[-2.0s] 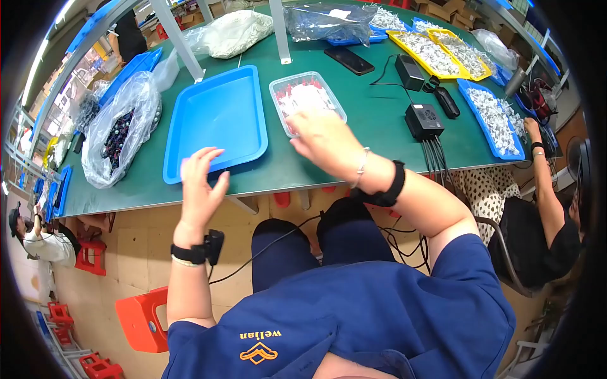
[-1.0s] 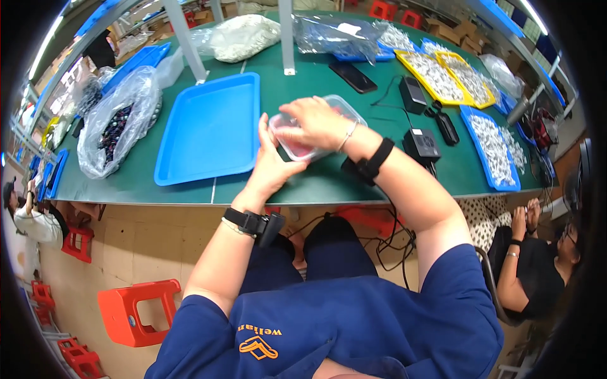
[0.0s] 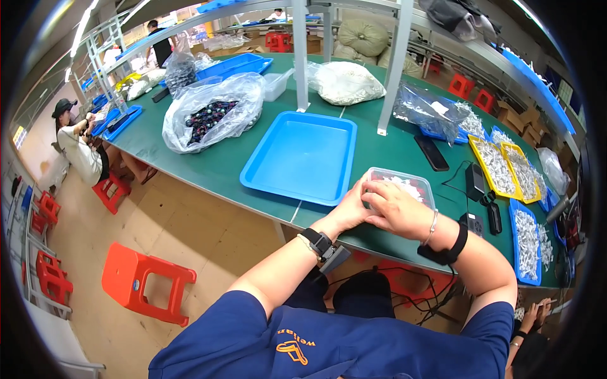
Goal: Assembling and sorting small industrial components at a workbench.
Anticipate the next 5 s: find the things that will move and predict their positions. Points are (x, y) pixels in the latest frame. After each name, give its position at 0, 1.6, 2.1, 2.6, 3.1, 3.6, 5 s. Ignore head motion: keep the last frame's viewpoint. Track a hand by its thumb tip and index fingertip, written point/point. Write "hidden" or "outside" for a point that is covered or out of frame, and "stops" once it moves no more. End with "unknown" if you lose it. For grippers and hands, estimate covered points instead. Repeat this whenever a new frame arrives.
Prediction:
clear plastic container: (401, 194) (411, 231) (413, 231) (415, 230) (415, 226) (414, 221) (397, 189)
clear lid with white label: (402, 190) (412, 228) (414, 229) (416, 227) (418, 223) (415, 217) (438, 239)
pile of red-tipped white wires: (403, 191) hidden hidden hidden (416, 226) (415, 219) (396, 188)
left hand: (388, 216)/(378, 168) (394, 232)/(400, 202) (395, 227)/(403, 211) (395, 234)/(400, 200) (392, 234)/(399, 211) (388, 227)/(393, 200) (379, 204)/(372, 168)
right hand: (368, 221)/(368, 203) (375, 224)/(389, 216) (373, 225)/(390, 218) (372, 220)/(386, 213) (375, 219)/(384, 209) (371, 201)/(383, 195) (444, 152)/(449, 164)

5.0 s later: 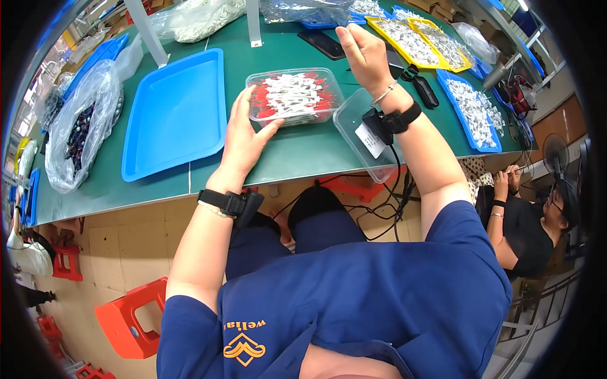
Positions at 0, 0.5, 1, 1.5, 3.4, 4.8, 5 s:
clear lid with white label: (368, 135) (364, 150) (374, 121) outside (274, 60) stops
left hand: (280, 121)/(254, 86) (277, 122)/(248, 83) (276, 122)/(247, 79) (270, 127)/(237, 83) (206, 40)/(211, 47) (216, 42)/(223, 44) (223, 41)/(229, 45)
right hand: (337, 34)/(349, 46) (361, 179)/(362, 148) (396, 116)/(378, 108) outside (220, 49)/(224, 45) (222, 32)/(224, 30) (220, 40)/(222, 37)

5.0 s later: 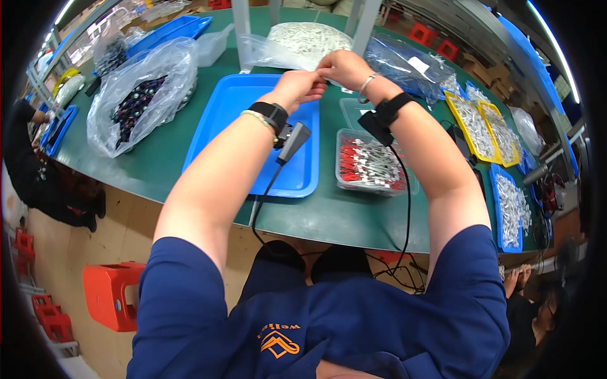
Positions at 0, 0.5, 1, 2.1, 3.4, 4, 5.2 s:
blue plastic tray: (256, 135) (256, 135) (256, 135) (244, 131) (216, 125) (216, 124) (287, 176)
clear plastic container: (375, 163) (375, 163) (375, 163) (375, 163) (376, 164) (399, 172) (413, 171)
clear bag of white parts: (303, 46) (303, 49) (305, 47) (318, 53) (315, 64) (326, 65) (323, 75)
pile of red-tipped white wires: (372, 164) (372, 164) (372, 164) (372, 164) (375, 163) (399, 170) (414, 171)
left hand: (321, 75)/(324, 80) (336, 81)/(339, 90) (333, 80)/(336, 88) (308, 146)/(308, 119) (302, 108)/(303, 106) (333, 119)/(331, 118) (327, 233)/(320, 201)
right hand: (318, 72)/(320, 69) (339, 82)/(335, 83) (334, 77)/(333, 77) (364, 20)/(366, 17) (374, 190)/(380, 189) (393, 196)/(399, 195) (449, 196)/(442, 189)

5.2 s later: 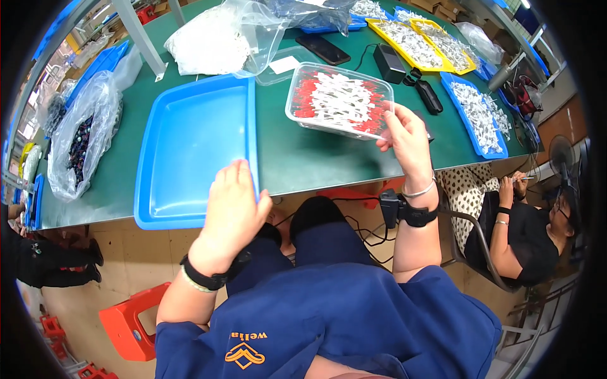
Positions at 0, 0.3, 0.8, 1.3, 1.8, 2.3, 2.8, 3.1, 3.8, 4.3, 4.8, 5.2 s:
blue plastic tray: (197, 149) (219, 152) (210, 149) stops
clear plastic container: (340, 100) (302, 90) (221, 132) (220, 143) (212, 154) (208, 154) (209, 144) (208, 146) (207, 131) (204, 123) (229, 103) (299, 68)
pile of red-tipped white wires: (340, 99) (301, 90) (219, 134) (217, 145) (207, 159) (204, 165) (205, 162) (205, 172) (209, 172) (213, 177) (220, 176) (208, 173)
left hand: (261, 191)/(243, 162) (287, 199)/(273, 175) (195, 186)/(176, 159) (237, 207)/(231, 183) (233, 211)/(232, 180) (222, 220)/(231, 184) (213, 213)/(219, 174) (215, 223)/(224, 195) (199, 198)/(205, 179) (221, 156)/(208, 122) (234, 172)/(227, 137) (223, 200)/(207, 146)
right hand: (385, 110)/(377, 107) (357, 92)/(348, 87) (256, 127)/(257, 111) (256, 142)/(265, 135) (251, 138)/(256, 131) (242, 136)/(224, 122) (248, 130)/(224, 117) (251, 137)/(224, 124) (248, 129)/(224, 112) (248, 124)/(223, 107) (274, 89)/(267, 65) (354, 71)/(350, 62)

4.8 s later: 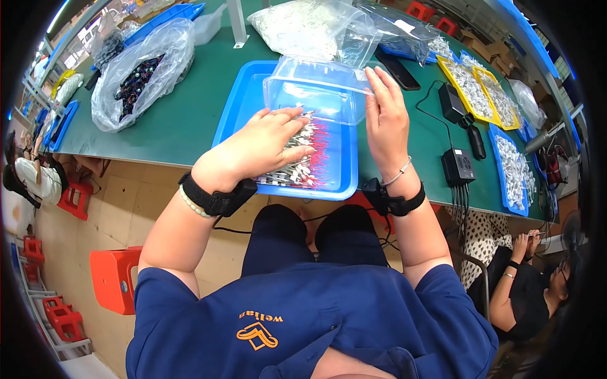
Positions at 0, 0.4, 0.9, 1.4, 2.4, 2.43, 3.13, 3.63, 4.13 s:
clear plastic container: (318, 90) (386, 82) (399, 124) (381, 98) stops
pile of red-tipped white wires: (292, 153) (291, 144) (291, 144) (287, 132) (285, 132) (285, 132) (278, 141) (269, 132) (265, 132)
left hand: (308, 153)/(307, 120) (295, 175)/(294, 120) (280, 198)/(305, 178) (288, 192)/(313, 168) (232, 149)/(229, 121) (233, 145)/(231, 119) (268, 196)/(277, 185) (254, 180)/(264, 172) (244, 184)/(252, 172)
right hand: (368, 92)/(368, 71) (431, 101)/(428, 92) (429, 128)/(436, 117) (366, 64)/(362, 56) (337, 52)/(334, 42) (339, 51)/(339, 44) (296, 180)/(270, 107) (275, 159)/(255, 99) (354, 60)/(358, 60)

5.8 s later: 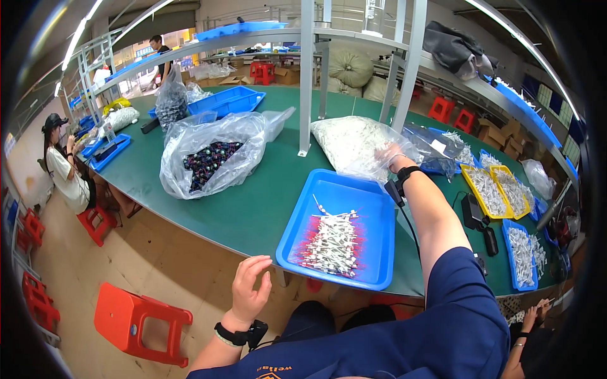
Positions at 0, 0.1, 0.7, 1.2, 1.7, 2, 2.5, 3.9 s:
handful of small white parts: hidden hidden hidden (389, 159) (408, 170) (399, 178) (367, 218) (404, 205)
left hand: (272, 273)/(275, 261) (268, 275)/(270, 263) (272, 275)/(274, 261) (277, 279)/(277, 264) (279, 282)/(282, 268) (280, 287)/(284, 272) (339, 292)/(353, 283) (364, 281)/(376, 271)
right hand: (390, 145)/(385, 145) (377, 145)/(372, 148) (374, 155)/(376, 152) (382, 164)/(385, 161) (397, 174)/(395, 170) (390, 183)/(387, 177) (359, 225)/(356, 214) (394, 209)/(392, 204)

